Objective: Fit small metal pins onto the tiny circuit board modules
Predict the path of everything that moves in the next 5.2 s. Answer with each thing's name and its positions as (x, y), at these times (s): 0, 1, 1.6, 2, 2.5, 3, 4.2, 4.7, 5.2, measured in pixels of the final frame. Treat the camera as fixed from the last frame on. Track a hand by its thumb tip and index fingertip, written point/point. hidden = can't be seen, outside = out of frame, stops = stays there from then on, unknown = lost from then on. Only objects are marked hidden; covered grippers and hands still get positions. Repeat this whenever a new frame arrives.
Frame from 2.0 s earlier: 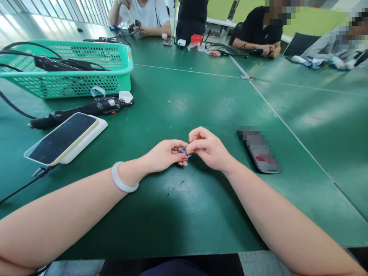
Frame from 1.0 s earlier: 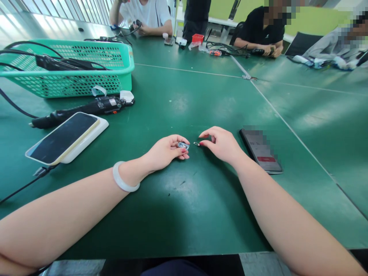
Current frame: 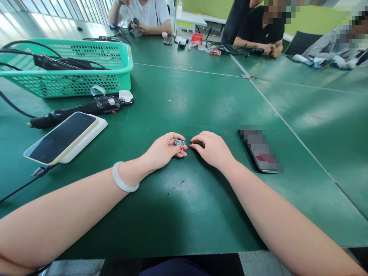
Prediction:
small metal pin: (190, 146) (191, 147) (193, 145) (195, 164) (193, 156) (190, 149) hidden hidden hidden
right hand: (192, 143)/(190, 144) (195, 145)/(195, 146) (200, 141)/(196, 146) (191, 151)/(196, 156) (196, 149)/(194, 154) (195, 147)/(194, 152) (190, 145)/(187, 149) (191, 145)/(186, 149) (192, 145)/(186, 143)

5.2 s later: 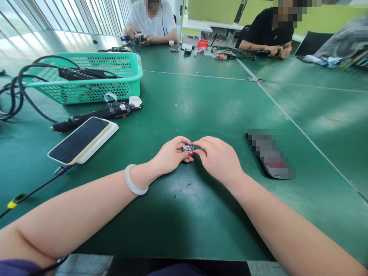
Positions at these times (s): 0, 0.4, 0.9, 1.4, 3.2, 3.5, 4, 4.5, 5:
tiny blue-grey circuit module: (189, 148) (188, 148) (186, 147) (181, 143) (93, 173) (160, 156) (183, 139) (185, 141) (191, 145)
left hand: (190, 152)/(191, 146) (191, 151)/(190, 147) (191, 151)/(190, 146) (183, 146)/(188, 139) (103, 173)/(97, 171) (162, 157)/(161, 158) (186, 137)/(185, 136) (190, 144)/(189, 136) (194, 152)/(195, 140)
right hand: (198, 148)/(193, 146) (196, 149)/(191, 147) (192, 150)/(190, 148) (186, 147)/(185, 147) (195, 147)/(189, 145) (195, 148)/(189, 146) (198, 151)/(193, 147) (197, 148)/(195, 151) (195, 140)/(197, 144)

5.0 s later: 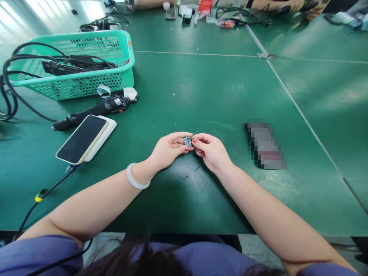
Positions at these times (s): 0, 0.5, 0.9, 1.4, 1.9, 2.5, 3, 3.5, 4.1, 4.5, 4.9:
tiny blue-grey circuit module: (188, 142) (188, 142) (186, 144) (170, 127) (176, 132) (185, 141) (176, 131) (179, 133) (183, 139) (177, 132) (183, 138)
left hand: (190, 148)/(192, 135) (190, 148)/(192, 135) (190, 150)/(192, 137) (175, 129)/(174, 122) (178, 132)/(178, 125) (189, 140)/(190, 138) (175, 131)/(178, 127) (181, 136)/(176, 130) (187, 144)/(181, 136) (181, 134)/(174, 130) (188, 144)/(179, 136)
right hand: (191, 139)/(193, 141) (189, 139)/(192, 141) (187, 142)/(190, 143) (194, 137)/(190, 135) (185, 142)/(185, 146) (191, 139)/(185, 144) (188, 141)/(184, 144) (188, 141)/(186, 146) (191, 134)/(186, 135) (186, 149)/(185, 152) (190, 140)/(190, 144)

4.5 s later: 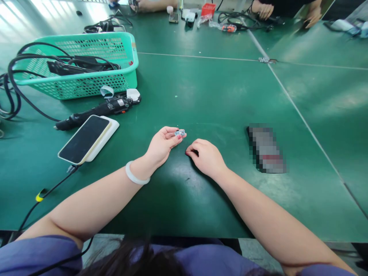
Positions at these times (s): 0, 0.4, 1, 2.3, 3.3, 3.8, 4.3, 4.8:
tiny blue-grey circuit module: (180, 133) (186, 140) (187, 142) (185, 140) (187, 144) (187, 144) (185, 142) (131, 154)
left hand: (184, 136)/(176, 131) (191, 146)/(181, 138) (192, 148)/(183, 140) (191, 145)/(183, 138) (191, 151)/(185, 142) (191, 149)/(184, 141) (189, 143)/(185, 139) (133, 154)/(132, 149)
right hand: (188, 151)/(187, 154) (192, 142)/(192, 146) (191, 142)/(195, 146) (199, 140)/(194, 141) (194, 141)/(190, 146) (197, 141)/(193, 142) (189, 145)/(189, 145) (200, 137)/(199, 139)

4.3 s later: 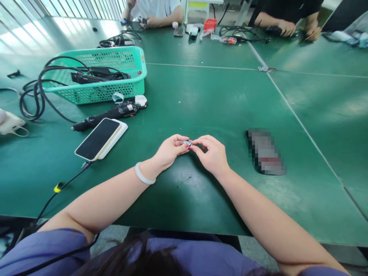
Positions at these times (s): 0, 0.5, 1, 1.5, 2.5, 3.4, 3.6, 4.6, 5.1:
tiny blue-grey circuit module: (188, 143) (139, 153) (118, 163) (124, 162) (186, 136) (189, 141) (192, 143) stops
left hand: (192, 144)/(188, 140) (141, 152)/(140, 148) (124, 162)/(125, 160) (128, 162)/(131, 160) (187, 134)/(189, 132) (192, 139)/(192, 135) (196, 144)/(197, 136) (196, 150)/(198, 135) (197, 151)/(198, 134)
right hand: (191, 146)/(192, 145) (202, 139)/(201, 141) (201, 140)/(199, 143) (199, 141)/(197, 144) (194, 147)/(190, 146) (196, 142)/(195, 140) (195, 144)/(193, 140) (195, 141)/(194, 138) (196, 140)/(193, 142)

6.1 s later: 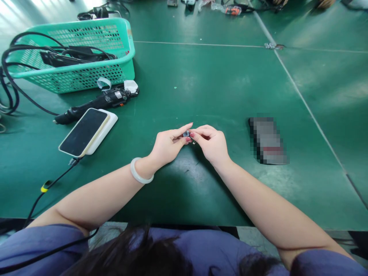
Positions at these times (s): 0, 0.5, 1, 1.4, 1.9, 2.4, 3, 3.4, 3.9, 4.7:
tiny blue-grey circuit module: (186, 134) (187, 133) (189, 135) (188, 134) (174, 124) (179, 128) (185, 134) (179, 126) (178, 126) (186, 137)
left hand: (190, 139)/(192, 124) (187, 136)/(191, 124) (193, 141)/(192, 124) (190, 137)/(192, 127) (175, 122)/(176, 116) (180, 127)/(181, 122) (190, 138)/(183, 130) (180, 126)/(175, 123) (179, 124)/(176, 122) (190, 135)/(188, 134)
right hand: (190, 133)/(187, 132) (193, 132)/(188, 133) (193, 131)/(191, 135) (191, 133)/(191, 137) (194, 141)/(192, 139) (190, 136)/(188, 141) (192, 134)/(189, 136) (194, 134)/(186, 132) (187, 138)/(186, 143) (191, 134)/(189, 140)

